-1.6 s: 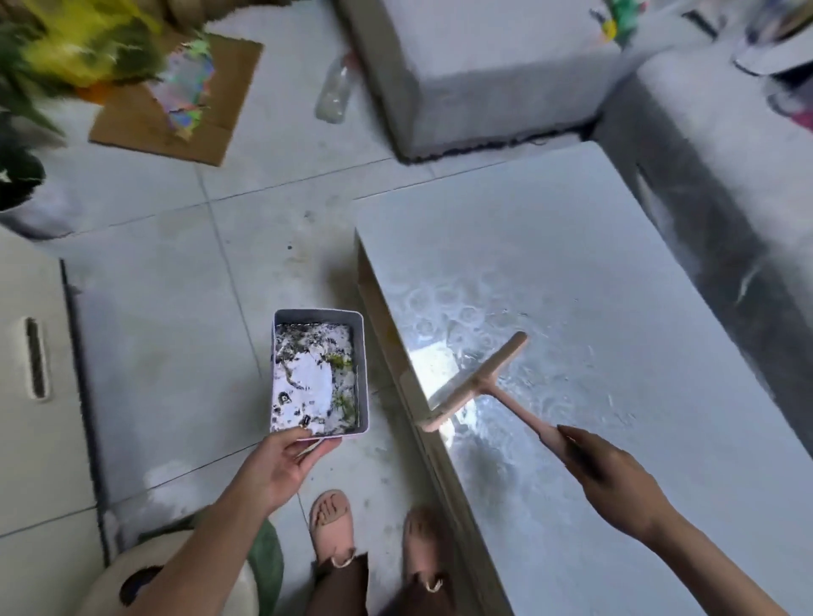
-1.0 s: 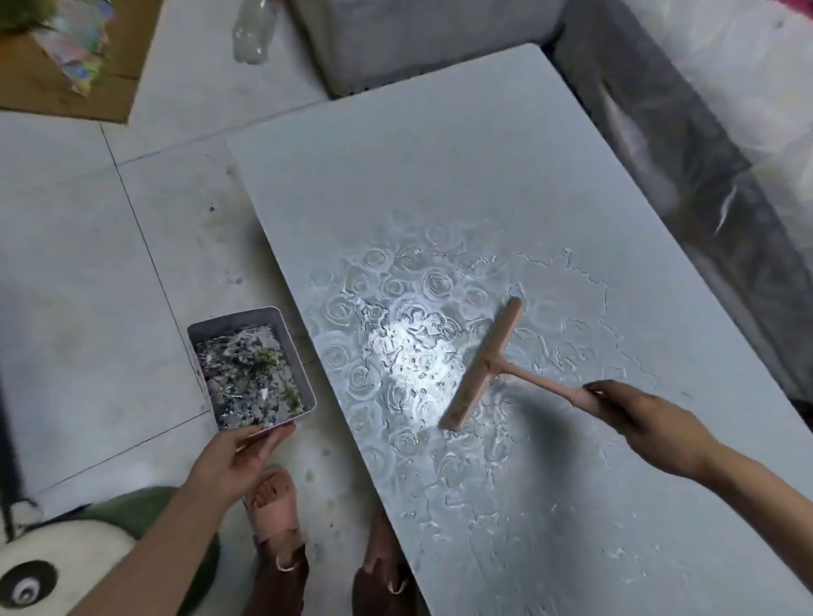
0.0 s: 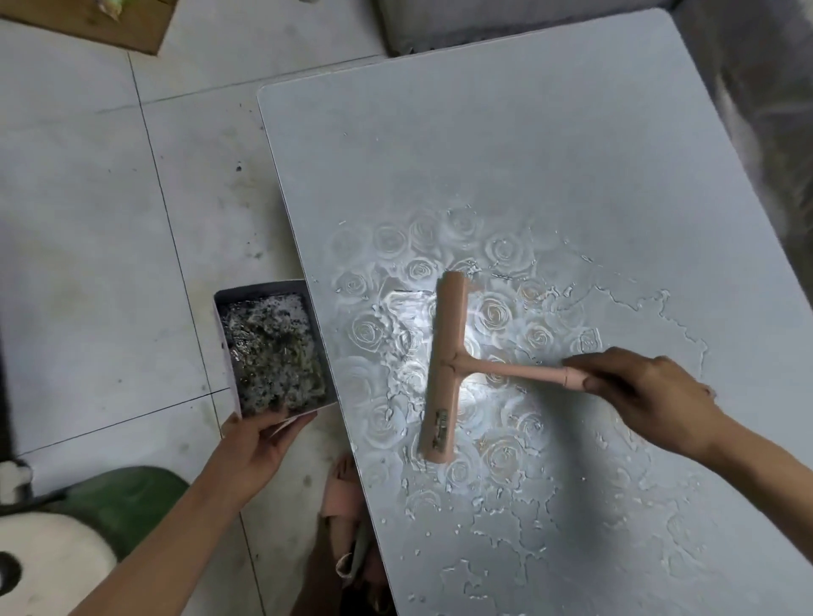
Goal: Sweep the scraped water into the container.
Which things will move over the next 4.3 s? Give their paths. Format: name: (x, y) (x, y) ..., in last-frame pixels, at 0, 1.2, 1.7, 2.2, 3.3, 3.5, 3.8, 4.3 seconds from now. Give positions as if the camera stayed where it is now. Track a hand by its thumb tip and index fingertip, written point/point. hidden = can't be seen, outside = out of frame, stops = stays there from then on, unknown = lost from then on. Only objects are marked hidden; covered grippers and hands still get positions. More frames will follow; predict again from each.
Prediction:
lilac rectangular container: (276, 352) (279, 343) (279, 343) (271, 314) (271, 304) (270, 309) (271, 328) (271, 334)
pink squeegee: (489, 367) (434, 330) (397, 320) (434, 263) (365, 235) (337, 250) (523, 324) (549, 352)
left hand: (289, 417)/(285, 395) (292, 408)/(276, 384) (293, 409)/(279, 385) (282, 376)/(266, 355) (284, 362)/(277, 354) (280, 369)/(264, 350) (287, 391)/(272, 370) (288, 400)/(294, 380)
right hand: (587, 383)/(563, 364) (517, 324)/(487, 309) (476, 310)/(443, 296) (522, 248)/(485, 236) (437, 232)/(413, 216) (415, 260)/(393, 242) (620, 363)/(599, 341) (640, 381)/(615, 357)

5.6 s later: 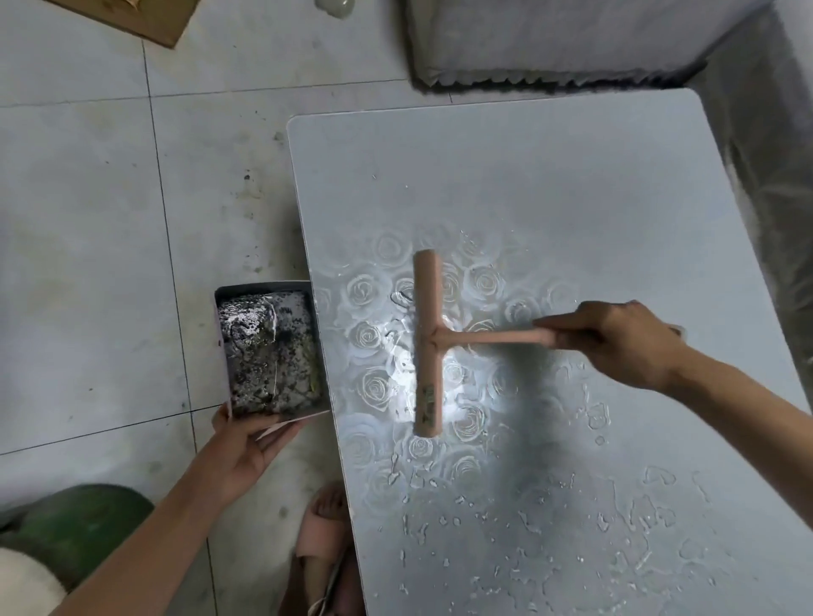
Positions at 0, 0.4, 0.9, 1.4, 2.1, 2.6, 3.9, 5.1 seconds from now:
lilac rectangular container: (272, 352) (276, 346) (276, 347) (275, 346) (275, 352) (273, 352) (315, 406) (554, 387)
pink squeegee: (473, 338) (470, 332) (447, 323) (451, 324) (580, 415) (496, 368) (705, 501) (726, 451)
left hand: (283, 423)/(268, 390) (286, 417)/(267, 382) (286, 418)/(269, 390) (286, 417)/(267, 386) (287, 423)/(268, 395) (286, 425)/(270, 395) (307, 535)/(317, 464) (546, 490)/(528, 446)
right hand: (556, 326)/(528, 314) (559, 327)/(524, 311) (536, 311)/(504, 297) (543, 314)/(507, 298) (700, 457)/(664, 425) (605, 391)/(565, 364) outside/(786, 547) outside/(786, 461)

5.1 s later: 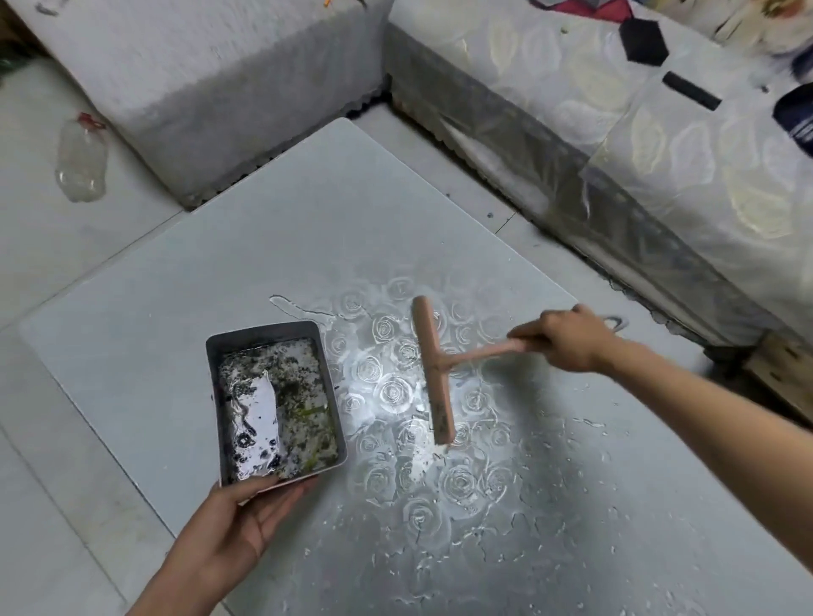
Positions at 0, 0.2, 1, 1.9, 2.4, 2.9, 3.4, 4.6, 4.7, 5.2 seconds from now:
lilac rectangular container: (274, 406) (260, 408) (160, 430) (107, 440) (81, 428) (87, 403) (135, 392) (307, 398) (305, 406) hidden
pink squeegee: (467, 356) (469, 307) (320, 278) (315, 336) (242, 345) (323, 305) (335, 387) (521, 297) (515, 295) (411, 372)
left hand: (283, 489)/(297, 458) (269, 492)/(289, 467) (179, 506)/(207, 484) (118, 524)/(152, 501) (53, 516)/(100, 473) (53, 490)/(104, 458) (109, 480)/(148, 450) (323, 495)/(333, 458) (314, 501)/(331, 465) unknown
right hand: (539, 342)/(504, 336) (532, 284)/(503, 289) (344, 237)/(334, 241) (343, 374)/(301, 322) (260, 384)/(240, 339) (334, 317)/(329, 294) (339, 419)/(341, 410) (519, 315)/(514, 309) (510, 308)/(511, 309) (416, 408)/(411, 372)

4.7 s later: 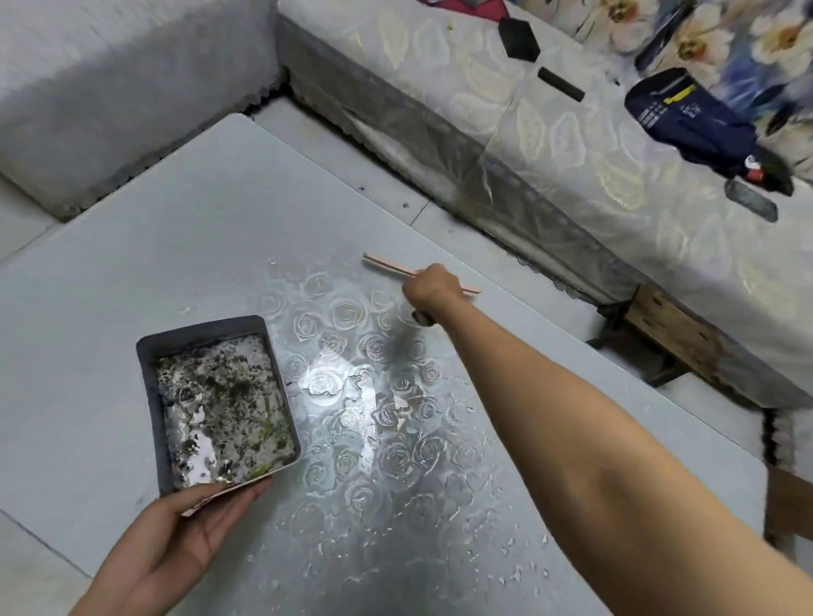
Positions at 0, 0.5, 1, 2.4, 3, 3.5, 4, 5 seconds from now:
lilac rectangular container: (218, 409) hidden hidden outside outside outside outside (52, 612)
pink squeegee: (417, 276) (325, 359) (265, 453) (319, 462) (258, 467) (231, 464) (203, 479) (109, 517)
right hand: (413, 288)/(415, 289) (334, 392)/(327, 359) (256, 486)/(276, 446) (364, 446)/(360, 438) (307, 430)/(295, 428) (280, 423)/(266, 421) (251, 437)/(238, 436) (144, 468)/(132, 464)

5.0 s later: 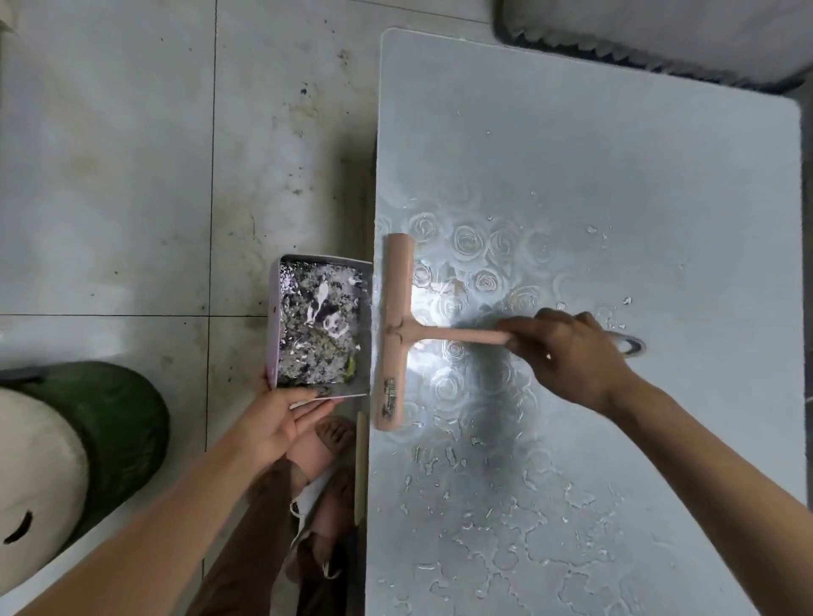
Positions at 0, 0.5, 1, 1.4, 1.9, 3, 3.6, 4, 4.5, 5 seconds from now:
lilac rectangular container: (321, 326) (316, 330) (318, 347) (319, 340) (318, 313) (320, 274) (316, 275) (318, 274) (295, 256) (262, 234)
pink squeegee: (440, 333) (416, 326) (432, 372) (575, 378) (519, 353) (442, 286) (421, 252) (411, 247) (463, 58) (484, 281)
left hand: (320, 398)/(322, 383) (317, 402)/(322, 389) (314, 423)/(288, 374) (317, 412)/(319, 389) (317, 385)/(306, 353) (317, 345)/(299, 311) (320, 339)/(293, 300) (319, 341)/(295, 301) (296, 322)/(275, 289) (253, 317)/(250, 295)
right hand: (506, 338)/(490, 318) (481, 331)/(467, 315) (499, 389)/(484, 369) (651, 423)/(640, 403) (585, 384)/(568, 361) (501, 293)/(485, 277) (486, 245)/(465, 237) (473, 247)/(447, 234) (485, 88)/(488, 95) (520, 328)/(511, 307)

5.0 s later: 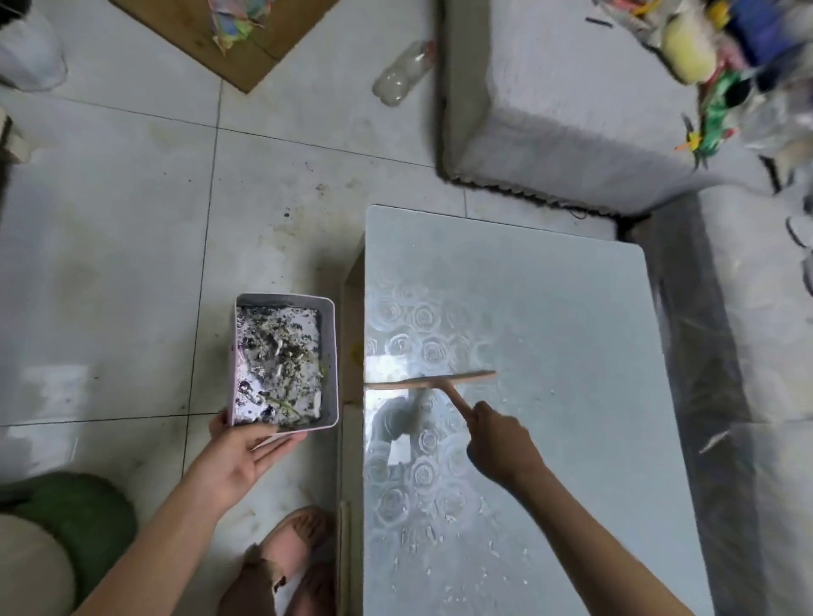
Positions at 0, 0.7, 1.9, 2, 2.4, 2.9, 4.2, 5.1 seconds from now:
lilac rectangular container: (285, 363) (338, 416) (482, 413) (490, 410) (517, 359) (506, 267) (461, 186) (342, 142)
pink squeegee: (453, 396) (489, 463) (587, 365) (585, 383) (606, 473) (575, 319) (528, 296) (465, 213)
left hand: (282, 433)/(270, 411) (317, 502)/(326, 476) (455, 477)/(450, 463) (462, 471)/(455, 455) (478, 396)/(478, 397) (461, 277)/(466, 283) (416, 192)/(418, 192) (294, 162)/(297, 163)
right hand: (481, 431)/(473, 414) (504, 518)/(492, 481) (595, 387)/(587, 381) (589, 413)/(581, 406) (618, 512)/(599, 496) (583, 355)/(578, 338) (532, 335)/(534, 303) (480, 254)/(477, 204)

